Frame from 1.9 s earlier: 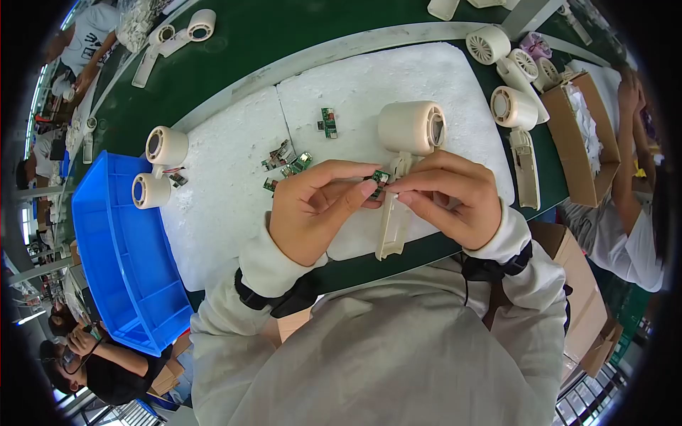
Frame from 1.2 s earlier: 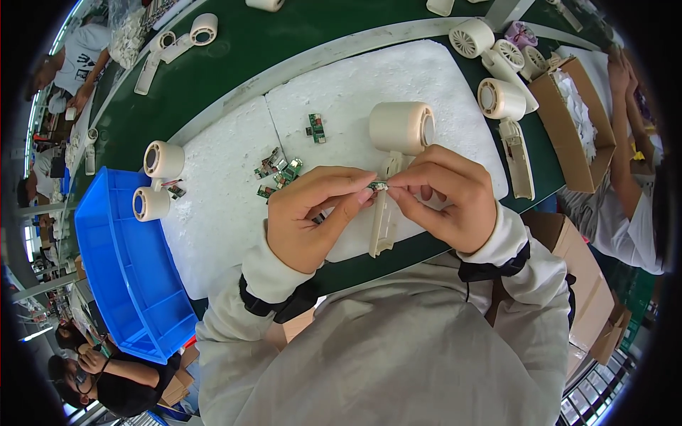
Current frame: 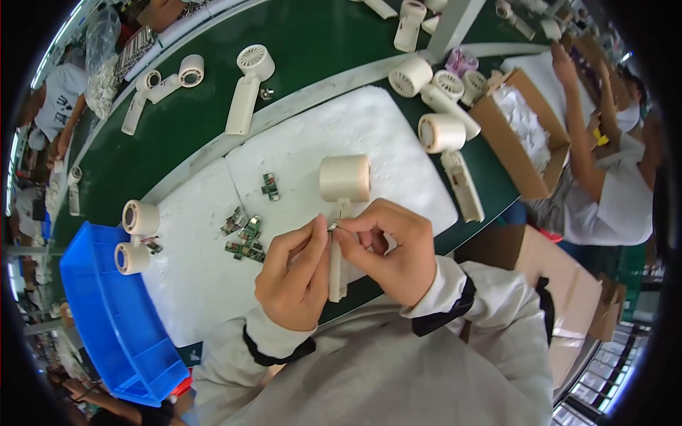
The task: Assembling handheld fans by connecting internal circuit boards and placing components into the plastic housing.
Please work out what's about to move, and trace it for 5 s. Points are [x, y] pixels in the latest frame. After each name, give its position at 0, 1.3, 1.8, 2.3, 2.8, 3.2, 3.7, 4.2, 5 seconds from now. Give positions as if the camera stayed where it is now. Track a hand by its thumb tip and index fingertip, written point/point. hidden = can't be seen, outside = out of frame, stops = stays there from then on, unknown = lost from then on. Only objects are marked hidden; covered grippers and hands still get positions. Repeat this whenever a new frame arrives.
cream handheld fan housing: hidden hidden [361, 74] [356, 230] [384, 228] [376, 229] [375, 228] stops
small green circuit board: hidden hidden [259, 263] [293, 262] [362, 276] [346, 253] [340, 247] [340, 241] [335, 243]
left hand: [322, 251]/[325, 224] [283, 281]/[280, 268] [264, 272]/[256, 254] [294, 276]/[301, 254] [358, 292]/[373, 274] [346, 272]/[356, 252] [338, 266]/[346, 240] [340, 260]/[344, 235] [345, 256]/[340, 233]
right hand: [342, 245]/[344, 237] [437, 44]/[451, 43] [395, 72]/[374, 43] [357, 260]/[338, 240] [382, 250]/[369, 232] [375, 252]/[363, 242] [369, 256]/[363, 245] [363, 251]/[360, 241] [362, 256]/[356, 246]

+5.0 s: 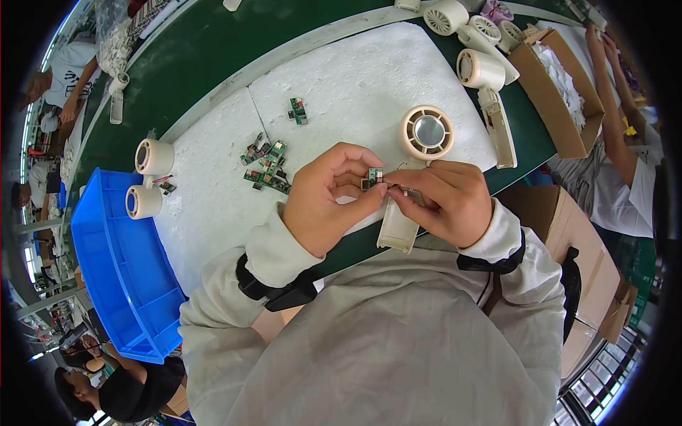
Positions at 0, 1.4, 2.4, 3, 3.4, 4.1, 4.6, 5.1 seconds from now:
cream handheld fan housing: [415, 167] [424, 167] [421, 170] [426, 150] [425, 149] [425, 152] [426, 159] [424, 159]
small green circuit board: [373, 178] [399, 188] [401, 192] [401, 176] [402, 166] [411, 169] [415, 182] [409, 176]
left hand: [384, 193]/[379, 166] [382, 195]/[397, 174] [385, 197]/[399, 179] unknown
right hand: [402, 194]/[398, 182] [413, 196]/[412, 183] [409, 199]/[412, 185] [417, 184]/[409, 169] [416, 183]/[411, 171] [423, 178]/[421, 166] [428, 175]/[422, 163] [424, 180]/[421, 168]

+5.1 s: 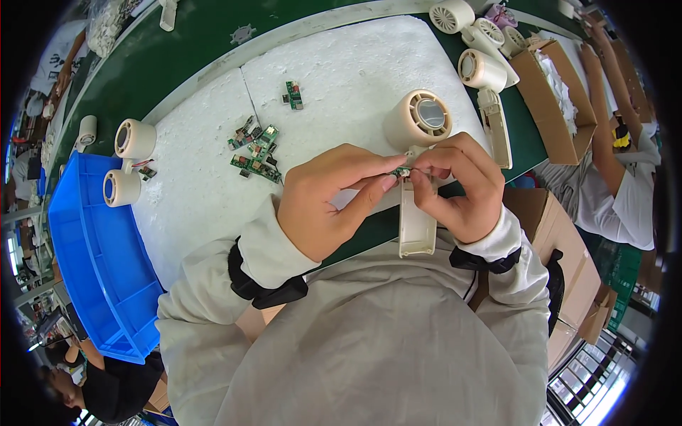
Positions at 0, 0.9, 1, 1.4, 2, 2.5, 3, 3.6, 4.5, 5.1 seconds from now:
cream handheld fan housing: [418, 155] [417, 166] [419, 166] [411, 170] [419, 165] [422, 150] outside outside stops
small green circuit board: [401, 173] [391, 182] [393, 182] [381, 187] [389, 178] [398, 169] [363, 43] outside stops
left hand: [382, 186]/[402, 161] [376, 195]/[392, 170] [377, 195]/[394, 171] [368, 203]/[382, 177] [378, 196]/[389, 162] [346, 181]/[360, 146] [277, 196]/[273, 161] [259, 193]/[258, 165] [235, 189]/[235, 147] [236, 179]/[231, 142]
right hand: [419, 177]/[418, 164] [413, 190]/[411, 176] [415, 191]/[412, 177] [402, 198]/[402, 189] [406, 196]/[408, 183] [424, 169]/[419, 152] outside outside outside outside

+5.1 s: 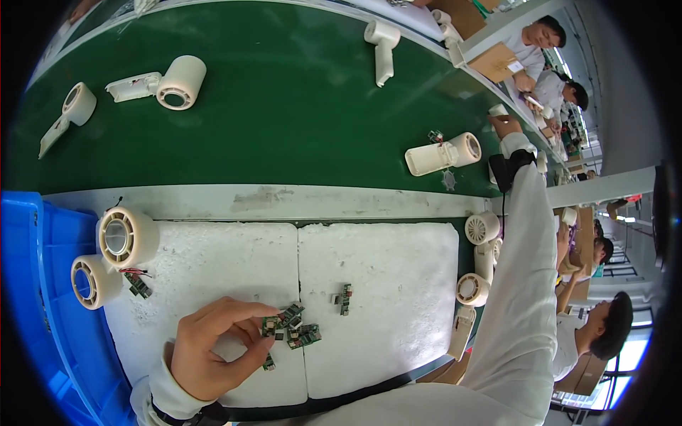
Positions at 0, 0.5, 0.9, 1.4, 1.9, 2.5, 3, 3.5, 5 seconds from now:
cream handheld fan housing: [498, 112] [488, 159] hidden hidden hidden hidden [481, 183] [330, 272] [387, 329]
small green circuit board: [271, 326] [257, 304] [267, 295] [278, 283] [280, 280] [281, 279] [311, 312] [311, 332] [371, 333]
left hand: [266, 343]/[276, 311] [259, 326]/[260, 294] [268, 315]/[268, 284] [276, 305]/[273, 271] [281, 304]/[282, 271] [279, 302]/[280, 267] [299, 330]/[307, 298] [307, 354]/[320, 324] [367, 349]/[376, 327]
right hand: [486, 120]/[493, 120] [465, 194]/[471, 189] [449, 174]/[467, 172] [457, 159]/[467, 165] [465, 163]/[476, 168] [480, 165]/[484, 168] [502, 183]/[492, 181] [410, 295]/[393, 281] [375, 349]/[378, 332]

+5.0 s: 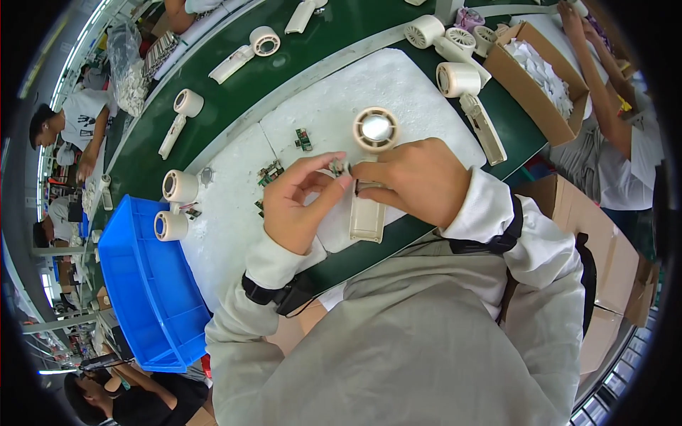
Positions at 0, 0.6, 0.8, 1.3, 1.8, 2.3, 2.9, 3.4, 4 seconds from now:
cream handheld fan housing: [371, 165] [434, 170] [435, 168] [441, 161] [443, 159] [440, 163] [440, 159] [432, 163] [437, 156]
small green circuit board: [338, 167] [391, 158] [390, 160] [403, 169] [407, 168] [410, 176] [410, 175] [403, 166] [406, 170]
left hand: [345, 185]/[341, 161] [398, 173]/[395, 150] [396, 173]/[397, 147] [396, 175]/[406, 153] [396, 180]/[408, 155] [399, 185]/[413, 163] [400, 186]/[412, 165] [396, 170]/[406, 154] [399, 173]/[407, 158]
right hand: [374, 191]/[363, 171] [424, 184]/[416, 178] [428, 186]/[420, 180] [425, 176]/[425, 167] [427, 174]/[428, 167] [430, 181]/[424, 172] [428, 180]/[423, 171] [426, 202]/[412, 182] [427, 185]/[426, 167]

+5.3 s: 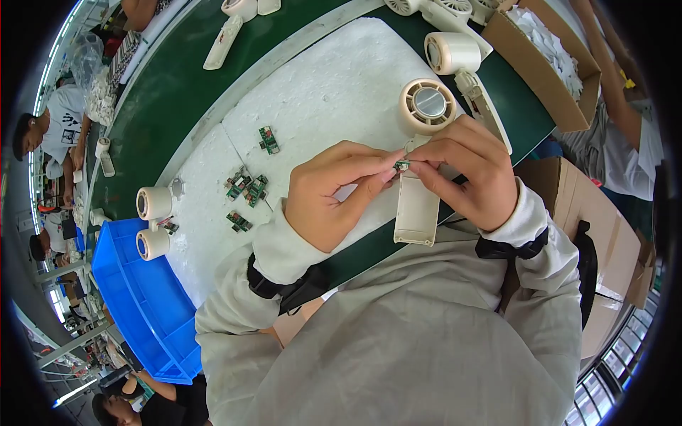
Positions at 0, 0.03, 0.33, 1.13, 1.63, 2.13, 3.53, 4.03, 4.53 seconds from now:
cream handheld fan housing: [423, 147] [423, 147] [424, 145] [425, 150] [428, 220] [421, 208] outside stops
small green circuit board: [401, 166] [400, 166] [399, 162] [402, 171] [389, 243] [395, 224] hidden hidden hidden
left hand: [380, 179]/[397, 156] [379, 179]/[397, 156] [382, 176]/[397, 151] [380, 196]/[396, 171] [373, 253]/[380, 229] [380, 239]/[384, 218] [276, 248]/[252, 221] [271, 254]/[251, 230] [269, 253]/[246, 227]
right hand: [423, 168]/[420, 155] [423, 169]/[419, 156] [421, 166]/[421, 157] [423, 182]/[420, 168] [410, 246]/[403, 229] [402, 239]/[404, 224] outside outside outside

